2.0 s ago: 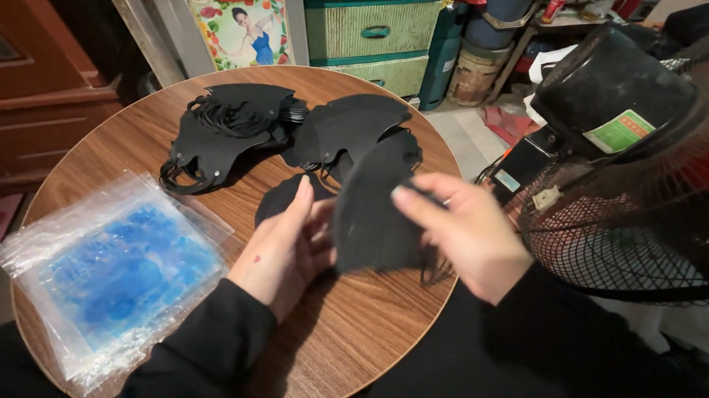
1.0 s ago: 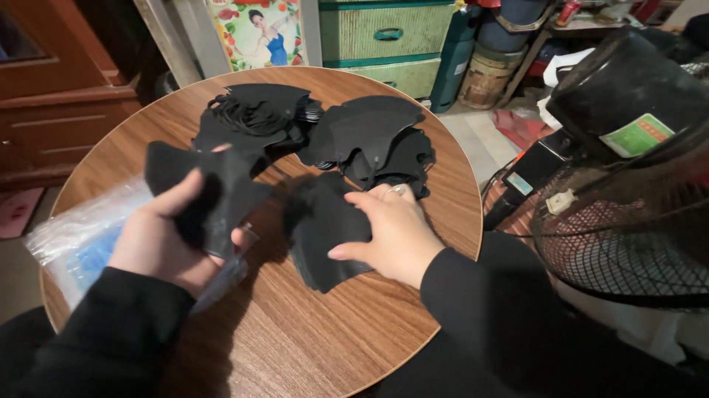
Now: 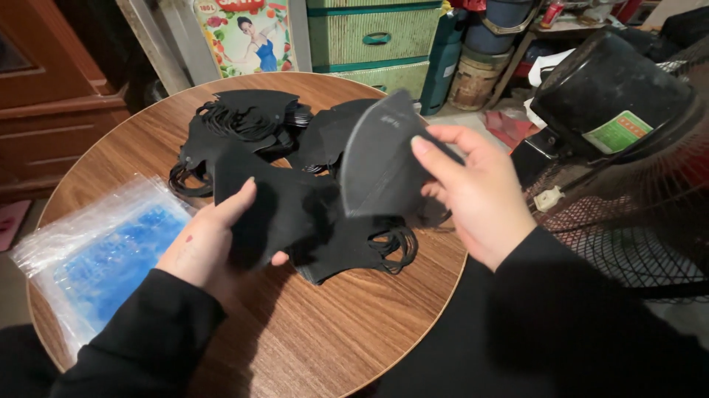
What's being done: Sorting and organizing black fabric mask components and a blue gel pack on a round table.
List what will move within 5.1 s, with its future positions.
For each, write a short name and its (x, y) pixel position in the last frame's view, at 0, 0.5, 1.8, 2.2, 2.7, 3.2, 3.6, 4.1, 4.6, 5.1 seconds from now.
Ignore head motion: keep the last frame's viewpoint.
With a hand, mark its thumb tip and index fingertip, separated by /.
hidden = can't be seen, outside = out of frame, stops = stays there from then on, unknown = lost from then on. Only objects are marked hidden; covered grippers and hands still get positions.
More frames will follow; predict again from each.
stack of black face masks: (271, 210) (293, 223) (336, 231) (336, 231) (333, 231) (289, 206) (201, 199) (220, 200) (230, 198) (266, 215)
black face mask: (385, 160) (353, 190) (343, 229) (344, 229) (340, 229) hidden hidden hidden hidden hidden
black face mask: (349, 249) (349, 249) (349, 249) (349, 249) (349, 249) (349, 249) (349, 249) (335, 223) (351, 184) (315, 201)
left hand: (256, 179)/(282, 191) (268, 160)/(336, 176) (332, 199)/(373, 208) (332, 196)/(368, 199) (325, 196)/(354, 209) (263, 180)/(284, 195) (188, 199)/(189, 182) (198, 170)/(200, 193) (216, 165)/(220, 184) (242, 157)/(334, 175)
right hand: (418, 143)/(415, 137) (387, 160)/(382, 149) (355, 192)/(354, 178) (354, 193)/(354, 179) (348, 205)/(344, 199) (357, 198)/(362, 213) (329, 232)/(348, 200) (339, 240)/(355, 199) (363, 167)/(370, 171) (325, 181)/(332, 177)

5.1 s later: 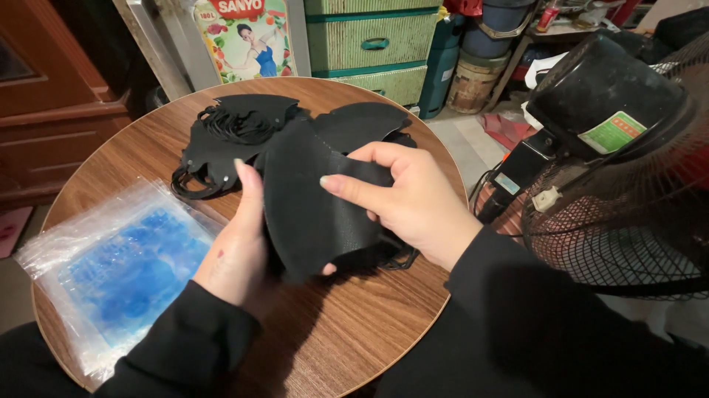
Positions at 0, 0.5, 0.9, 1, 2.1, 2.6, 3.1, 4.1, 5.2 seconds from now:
stack of black face masks: (269, 216) (280, 224) (320, 223) (317, 223) (262, 199) (170, 187) (218, 197) (255, 205) (288, 237)
black face mask: (319, 199) (324, 216) (327, 224) (325, 224) hidden hidden hidden hidden hidden
black face mask: (335, 252) (335, 252) (335, 252) (335, 252) (335, 252) (335, 252) (340, 222) (306, 197) (304, 229)
left hand: (246, 158)/(336, 176) (249, 164)/(350, 165) (321, 202)/(343, 201) (317, 202)/(337, 204) (241, 177)/(268, 197) (154, 152)/(165, 177) (203, 176)/(223, 195) (198, 180)/(278, 158) (258, 179)/(336, 185)
right hand: (326, 182)/(334, 177) (330, 195)/(337, 190) (328, 206)/(336, 199) (330, 203)/(340, 184) (341, 204)/(341, 193) (332, 246)/(351, 205) (355, 218)/(364, 195) (338, 156)/(332, 124) (323, 185)/(315, 161)

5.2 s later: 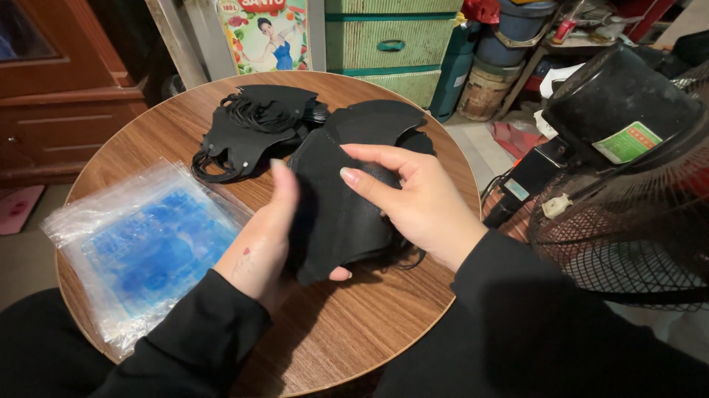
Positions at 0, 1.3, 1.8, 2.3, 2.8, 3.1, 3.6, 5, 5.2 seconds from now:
stack of black face masks: (310, 221) (340, 207) (341, 211) (338, 206) (306, 205) (271, 188) (185, 172) (265, 188) (289, 202)
black face mask: hidden hidden hidden hidden hidden (329, 228) (329, 228) (329, 187) (324, 197)
left hand: (289, 162)/(357, 176) (336, 192)/(340, 211) (359, 218)/(357, 239) (354, 215)/(338, 251) (277, 165)/(310, 201) (235, 156)/(276, 180) (157, 126)/(177, 158) (260, 156)/(296, 202) (265, 159)/(330, 181)
right hand: (347, 174)/(339, 151) (354, 181)/(352, 153) (322, 188)/(310, 179) (324, 180)/(317, 177) (340, 193)/(341, 190) (339, 194)/(346, 185) (343, 243)/(362, 197) (351, 168)/(350, 139) (341, 182)/(343, 157)

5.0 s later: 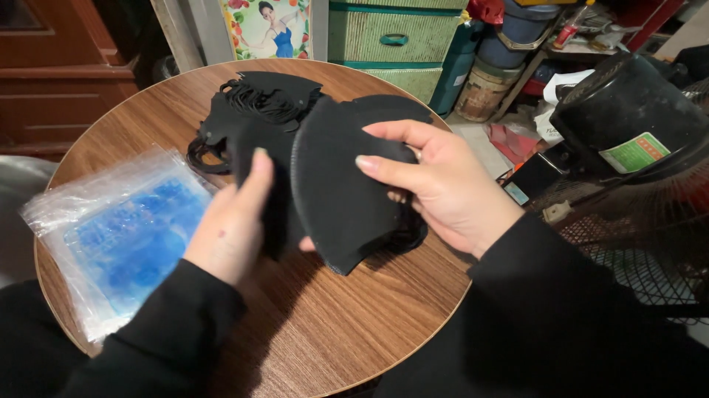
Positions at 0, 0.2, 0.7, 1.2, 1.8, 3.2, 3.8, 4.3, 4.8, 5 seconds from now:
stack of black face masks: (269, 182) (294, 199) (336, 208) (339, 188) (341, 188) (331, 209) (284, 182) (229, 164) (222, 180) (207, 184)
black face mask: (346, 186) (338, 196) (343, 208) hidden hidden hidden hidden hidden hidden hidden
left hand: (266, 148)/(302, 199) (272, 151)/(336, 177) (338, 196)/(346, 206) (338, 217)/(335, 219) (337, 223)/(333, 220) (314, 173)/(344, 228) (259, 152)/(290, 181) (204, 126)/(222, 153) (193, 148)/(218, 171) (180, 147)/(205, 171)
right hand: (362, 165)/(361, 133) (351, 179)/(352, 152) (349, 188)/(352, 169) (324, 194)/(342, 143) (326, 197)/(348, 141) (341, 184)/(342, 147) (364, 179)/(355, 164) (346, 224)/(362, 195) (338, 230)/(361, 187) (339, 229)/(360, 189)

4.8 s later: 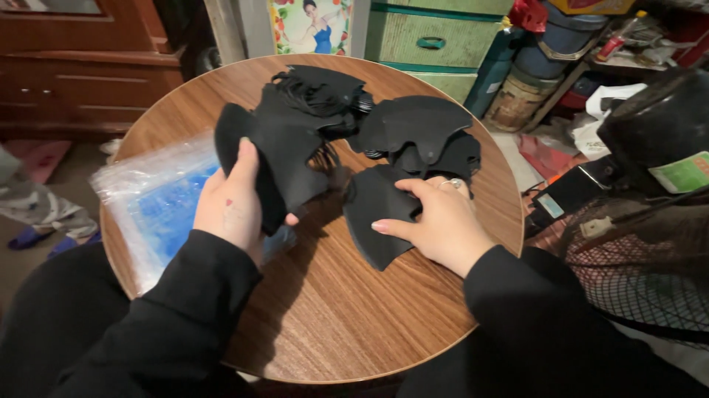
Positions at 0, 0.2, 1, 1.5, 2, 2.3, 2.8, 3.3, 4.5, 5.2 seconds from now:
stack of black face masks: (275, 166) (262, 168) (289, 187) (313, 213) (322, 216) (350, 216) (350, 219) (348, 211) (281, 185) (293, 190)
black face mask: (379, 212) (378, 213) (376, 180) (343, 207) (351, 215) (354, 216) hidden hidden hidden hidden
black face mask: hidden hidden hidden hidden hidden hidden hidden hidden (382, 211) (410, 139)
left hand: (254, 133)/(269, 158) (245, 131)/(259, 156) (270, 153)/(320, 169) (277, 154)/(371, 170) (294, 158)/(373, 176) (344, 197)/(361, 195) (352, 203)/(352, 225) (358, 210)/(352, 252) (253, 157)/(278, 180) (270, 156)/(295, 184)
right hand: (375, 224)/(400, 185) (376, 224)/(397, 187) (399, 141)/(405, 134) (350, 177)/(367, 169) (351, 184)/(365, 172) (351, 187)/(364, 174) (341, 185)/(348, 148) (320, 214)/(321, 181) (373, 234)/(396, 188) (424, 118)/(422, 117)

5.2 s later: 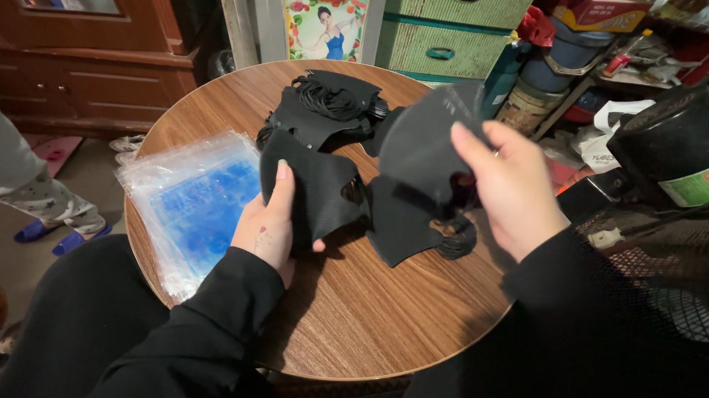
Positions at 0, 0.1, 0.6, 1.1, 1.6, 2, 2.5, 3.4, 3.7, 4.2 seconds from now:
stack of black face masks: (314, 190) (319, 190) (326, 210) (347, 214) (370, 218) (369, 219) (343, 195) (309, 183) stops
black face mask: (430, 144) (422, 130) (359, 205) (364, 211) (374, 218) hidden hidden hidden hidden hidden
black face mask: (404, 227) (404, 227) (404, 227) (404, 227) (404, 227) (404, 227) (404, 227) (404, 227) (389, 212) (391, 212)
left hand: (294, 156)/(314, 185) (294, 159)/(323, 182) (282, 157)/(380, 178) (306, 160)/(379, 179) (359, 180)/(384, 193) (367, 194)/(379, 199) (337, 180)/(343, 187) (298, 161)/(302, 173) stops
right hand: (445, 124)/(442, 123) (442, 124)/(433, 119) (376, 180)/(372, 147) (374, 189)/(369, 153) (377, 197)/(379, 164) (379, 205)/(380, 178) (404, 222)/(393, 208) (398, 223)/(418, 188) (399, 222)/(421, 190) (417, 208)/(430, 190)

